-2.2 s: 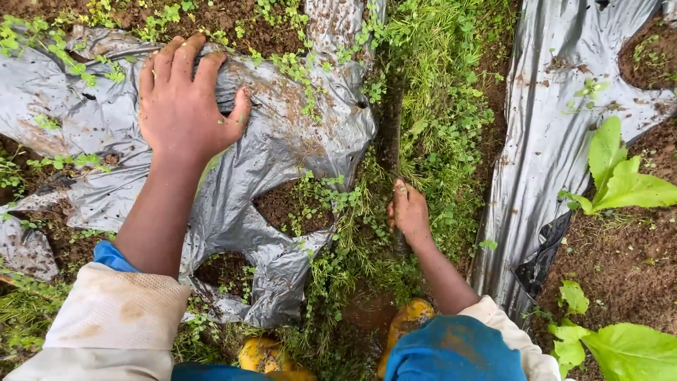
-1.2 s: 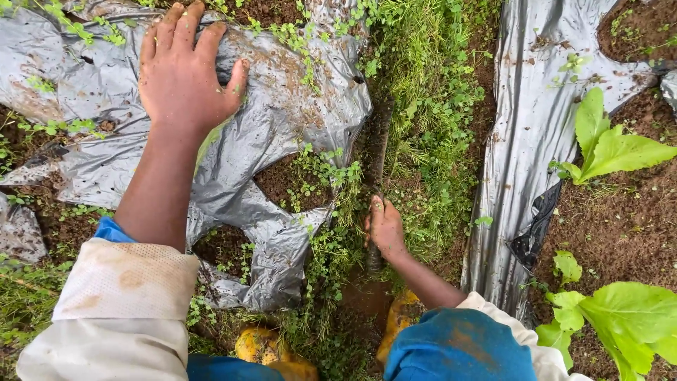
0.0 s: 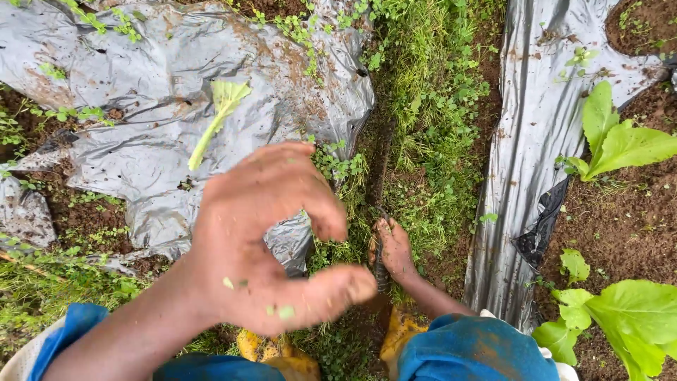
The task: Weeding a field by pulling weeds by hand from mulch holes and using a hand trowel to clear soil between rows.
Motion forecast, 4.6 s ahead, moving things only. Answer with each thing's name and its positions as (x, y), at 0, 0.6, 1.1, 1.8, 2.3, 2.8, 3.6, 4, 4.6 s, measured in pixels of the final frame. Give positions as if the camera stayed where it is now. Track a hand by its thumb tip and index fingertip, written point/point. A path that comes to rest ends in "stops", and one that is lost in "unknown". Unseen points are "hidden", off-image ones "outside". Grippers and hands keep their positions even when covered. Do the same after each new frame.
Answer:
flat-bladed hand trowel: (380, 193) (379, 185) (381, 184) (378, 181) (381, 179) (401, 176) (446, 136) stops
left hand: (344, 254)/(338, 238) (380, 356)/(400, 323) outside/(418, 375) outside outside (352, 183)/(348, 162) (251, 139)/(231, 82) (258, 152)/(235, 85) (261, 158)/(237, 86)
right hand: (381, 224)/(375, 227) (371, 227)/(369, 230) (384, 242)/(387, 247) (391, 251)/(399, 253) (393, 227)/(399, 224) (401, 209)/(395, 211) (354, 159)/(362, 144) (365, 182)/(355, 186) (362, 188)/(356, 169)

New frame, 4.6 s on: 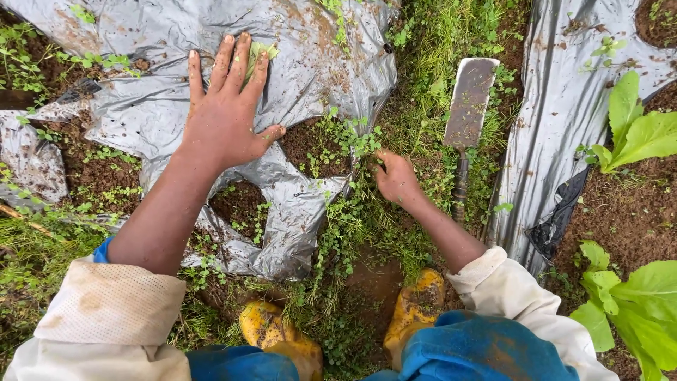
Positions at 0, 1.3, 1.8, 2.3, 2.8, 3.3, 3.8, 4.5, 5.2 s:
left hand: (283, 129)/(266, 53) (283, 131)/(265, 53) (280, 139)/(264, 65) (277, 141)/(267, 76) (279, 142)/(266, 78) (279, 143)/(264, 78) (284, 143)/(265, 76) stops
right hand: (377, 174)/(372, 155) (365, 208)/(370, 173) (391, 232)/(380, 218) (374, 266)/(382, 269) (343, 243)/(341, 216) (335, 269)/(340, 237) (346, 248)/(327, 238) (345, 242)/(352, 247) (352, 236)/(355, 234)

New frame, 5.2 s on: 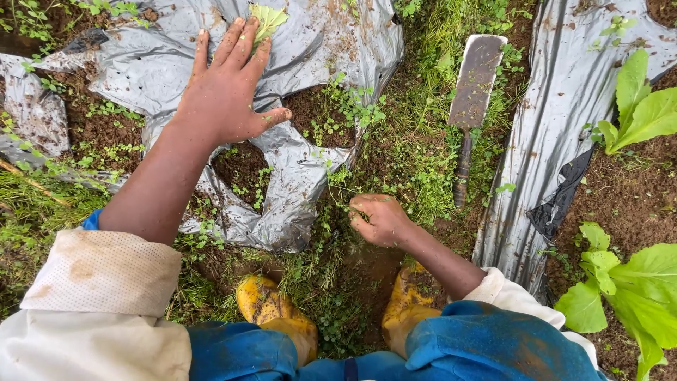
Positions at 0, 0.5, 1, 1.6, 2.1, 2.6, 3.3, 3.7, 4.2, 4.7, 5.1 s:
clump of small leafy green weeds: (354, 106) (354, 106) (354, 106) (354, 106) (360, 104) (365, 107) (334, 121) (329, 145) (347, 138) (358, 137) (414, 176)
left hand: (290, 113)/(268, 39) (291, 113)/(267, 39) (281, 106)/(267, 41) (304, 99)/(321, 74) (324, 95)/(328, 97) (334, 109)/(340, 92) (297, 111)/(295, 119) (296, 135)/(294, 144) (314, 133)/(316, 130) (332, 134)/(335, 123) (380, 178)/(381, 169)
right hand: (351, 213)/(354, 212) (328, 221)/(334, 194) (339, 225)/(336, 205) (343, 219)/(336, 215) (425, 179)/(428, 156) (437, 168)/(439, 146) (429, 170)/(427, 153) (427, 171)/(425, 155) (427, 178)/(425, 161) (440, 168)/(442, 157) (461, 169)/(481, 158)

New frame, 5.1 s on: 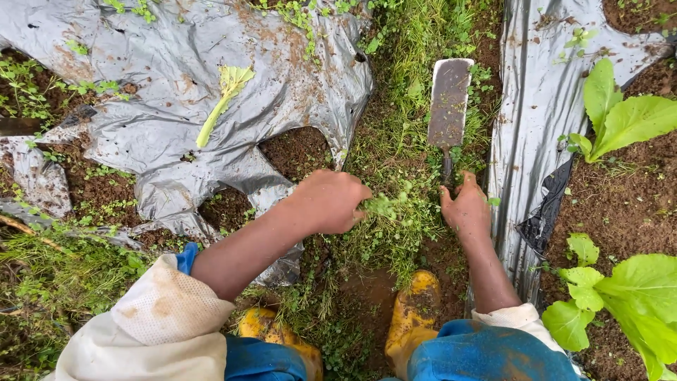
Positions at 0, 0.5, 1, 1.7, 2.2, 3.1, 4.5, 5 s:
flat-bladed hand trowel: (447, 125) (430, 130) (387, 110) (383, 110) (406, 73) (394, 101) (400, 133) (445, 96)
left hand: (356, 210)/(358, 199) (272, 103)/(267, 64) (271, 77)/(265, 30) (331, 12)/outside (333, 4)/outside outside outside (324, 2)/outside
right hand: (444, 188)/(464, 175) (430, 172)/(429, 167) (395, 135)/(385, 148) (393, 132)/(382, 143) (411, 94)/(403, 106) (404, 129)/(397, 136) (412, 160)/(411, 168) (444, 128)/(443, 133)

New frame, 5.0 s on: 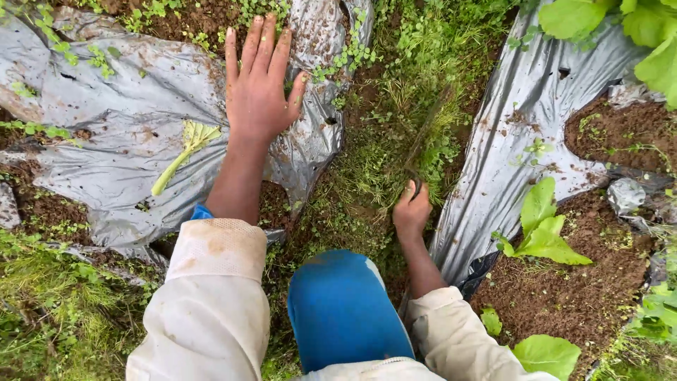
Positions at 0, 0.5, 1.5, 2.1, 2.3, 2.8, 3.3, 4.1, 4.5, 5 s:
flat-bladed hand trowel: (417, 159) (414, 163) (418, 145) (555, 1) outside (492, 48) (450, 73) (430, 47) stops
left hand: (303, 84)/(282, 37) (228, 169)/(199, 125) (222, 81)/(187, 23) (216, 78)/(193, 45) (227, 87)/(200, 48) (221, 75)/(212, 58) (190, 64)/(192, 58) (77, 13)/(75, 5) (79, 8)/(71, 3) (86, 8)/(81, 1)
right hand: (409, 190)/(407, 192) (409, 187)/(408, 195) (422, 182)/(428, 180) (576, 89)/(584, 85) (673, 79)/outside (529, 93)/(539, 86) (462, 105)/(473, 99) outside outside outside

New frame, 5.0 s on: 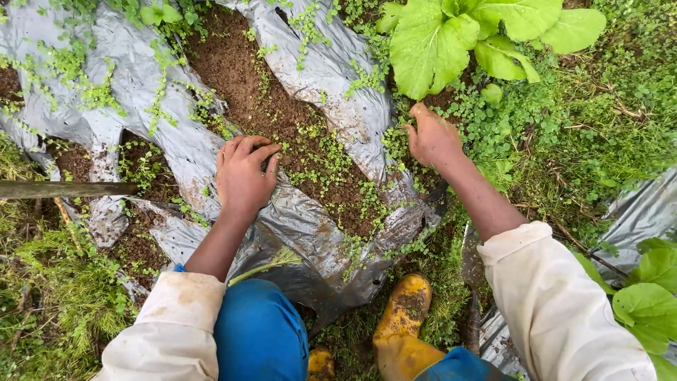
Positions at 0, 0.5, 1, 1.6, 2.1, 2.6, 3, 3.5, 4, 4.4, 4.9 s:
left hand: (276, 154)/(275, 148) (269, 154)/(257, 137) (261, 148)/(263, 151) (259, 147)/(260, 153) (261, 147)/(261, 152) stops
right hand: (407, 128)/(414, 114) (391, 149)/(398, 125) (424, 159)/(420, 152) (455, 180)/(473, 148) (483, 147)/(482, 148) (466, 141)/(463, 136) (472, 125)/(483, 81) (479, 111)/(481, 103) (483, 87)/(483, 82) (447, 100)/(454, 104) (444, 114)/(456, 103)

